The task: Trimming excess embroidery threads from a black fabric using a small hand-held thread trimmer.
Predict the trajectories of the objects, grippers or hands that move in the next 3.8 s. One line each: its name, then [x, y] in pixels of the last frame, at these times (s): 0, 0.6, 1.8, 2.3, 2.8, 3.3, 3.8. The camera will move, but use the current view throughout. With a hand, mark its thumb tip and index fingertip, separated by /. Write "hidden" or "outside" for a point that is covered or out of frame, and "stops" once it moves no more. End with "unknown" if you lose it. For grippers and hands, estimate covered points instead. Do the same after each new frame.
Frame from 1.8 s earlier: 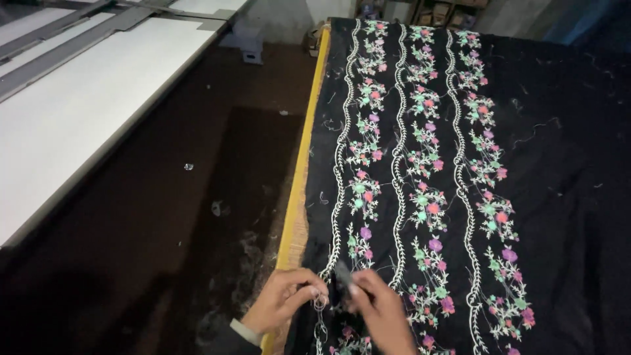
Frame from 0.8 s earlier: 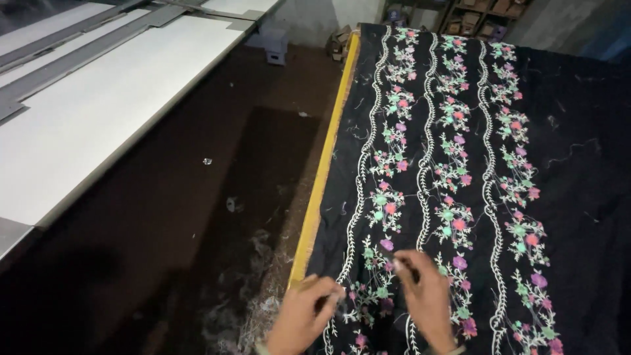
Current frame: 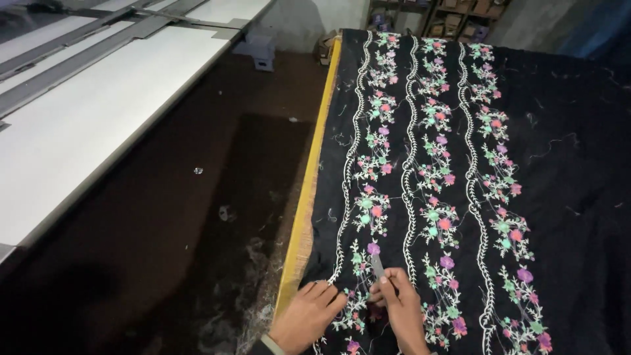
small metal thread trimmer: [378, 268] hidden [342, 314] [367, 291] [333, 302] [462, 341] outside
left hand: [333, 303]/[337, 303] [339, 303]/[339, 310] [328, 305]/[328, 302] [326, 296]/[322, 286] [317, 284]/[321, 288] [378, 292]/[382, 291] [416, 326]/[421, 321]
right hand: [382, 277]/[376, 281] [358, 277]/[340, 270] [351, 318]/[352, 319] [369, 294]/[365, 299] [343, 312]/[342, 310] [465, 345]/[458, 349] outside

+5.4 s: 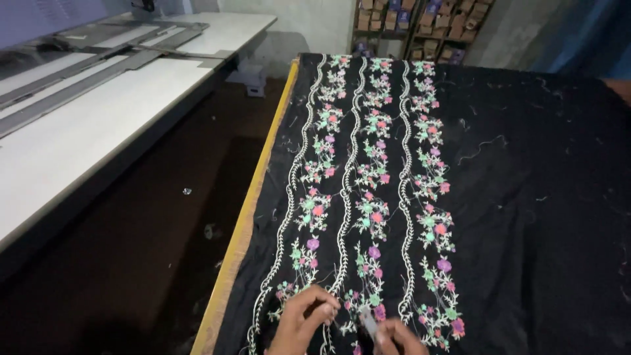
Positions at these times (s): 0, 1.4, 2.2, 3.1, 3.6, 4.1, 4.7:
small metal thread trimmer: [370, 322] [393, 290] hidden [351, 299] [341, 279] [413, 332] [476, 343]
left hand: [332, 298]/[340, 305] [334, 270]/[331, 273] [327, 278]/[315, 277] [323, 275]/[313, 279] [318, 271]/[303, 286] [305, 298]/[312, 293] outside
right hand: [379, 332]/[374, 339] [395, 297]/[395, 296] [341, 267]/[335, 264] [361, 301]/[356, 307] [351, 287]/[347, 291] [437, 342]/[433, 340] [482, 353]/[475, 353]

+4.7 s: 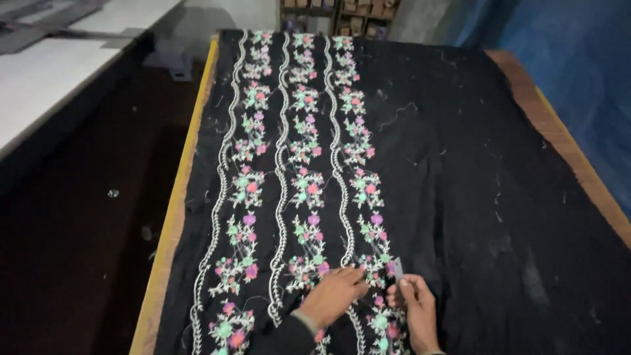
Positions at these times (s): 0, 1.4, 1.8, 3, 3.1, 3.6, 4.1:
small metal thread trimmer: [398, 274] hidden [375, 261] [385, 223] [382, 232] [386, 241] [381, 245]
left hand: [360, 297]/[363, 292] [362, 272]/[362, 275] [347, 264]/[352, 267] [374, 285]/[375, 288] [354, 260]/[359, 248] [358, 270]/[360, 264] [349, 263]/[355, 264]

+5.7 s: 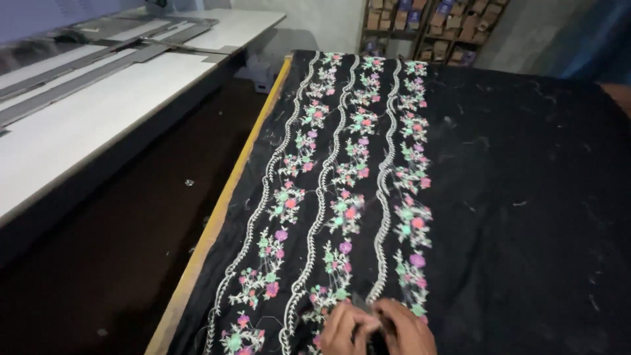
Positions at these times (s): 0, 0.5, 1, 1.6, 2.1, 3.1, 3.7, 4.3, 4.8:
small metal thread trimmer: [361, 305] hidden hidden [349, 299] [320, 294] [374, 310] [393, 332] [397, 338] [423, 349]
tangle of loose threads: hidden [324, 298] [323, 308] [319, 300] [301, 299] [312, 315] [190, 332] [69, 331] hidden
left hand: [373, 314]/[373, 324] [296, 289]/[308, 276] [305, 293]/[312, 286] [305, 292]/[310, 289] [292, 287]/[295, 292] [289, 314]/[294, 313] [172, 321]/[180, 323] [245, 320]/[253, 295] [158, 324]/[165, 292]

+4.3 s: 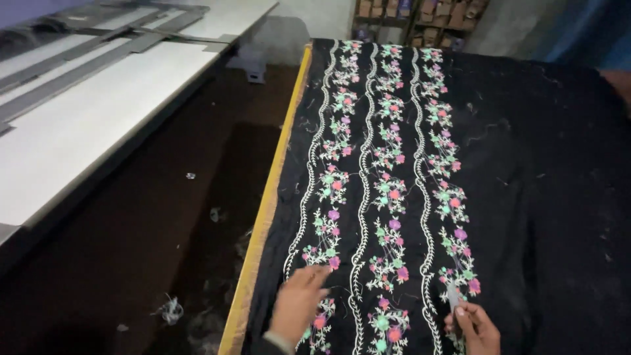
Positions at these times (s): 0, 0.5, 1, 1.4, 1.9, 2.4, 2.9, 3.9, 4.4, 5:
small metal thread trimmer: [454, 299] [479, 306] [484, 313] [519, 278] [513, 294] [511, 286] [483, 272] [480, 281] [477, 275] [472, 281]
left hand: [324, 292]/[329, 270] [247, 300]/[246, 272] [227, 292]/[210, 276] [458, 281]/[472, 279] [469, 259]/[483, 252] [475, 264]/[481, 261] [489, 253]/[488, 256] [493, 244]/[489, 250] [487, 246]/[486, 247] [477, 253]/[474, 243]
right hand: [459, 309]/[455, 309] [481, 315]/[478, 313] [489, 320]/[484, 321] [526, 288]/[518, 292] [521, 302]/[513, 308] [518, 293]/[511, 298] [487, 280]/[482, 285] [492, 286]/[484, 289] [486, 278]/[480, 284] [484, 285]/[478, 293]

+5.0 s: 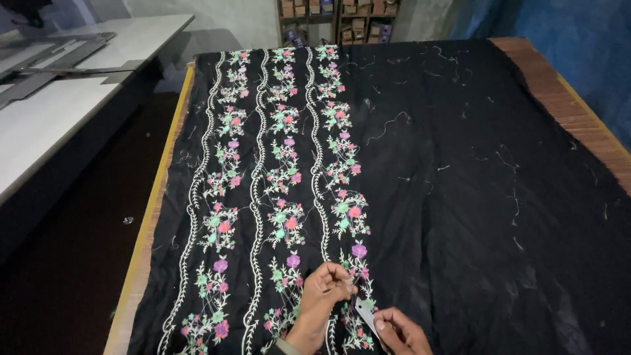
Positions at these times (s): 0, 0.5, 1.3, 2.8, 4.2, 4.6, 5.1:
small metal thread trimmer: [366, 315] [356, 310] [365, 329] [415, 281] hidden hidden hidden
black fabric with floral embroidery: [350, 192] [350, 192] [350, 192] [350, 192] hidden hidden [354, 235]
left hand: [353, 289]/[347, 279] [351, 284]/[348, 276] [346, 291]/[346, 276] [181, 283]/[194, 289] unknown
right hand: [377, 318]/[374, 327] [367, 312]/[364, 324] [379, 333]/[375, 339] [430, 295]/[425, 292] unknown

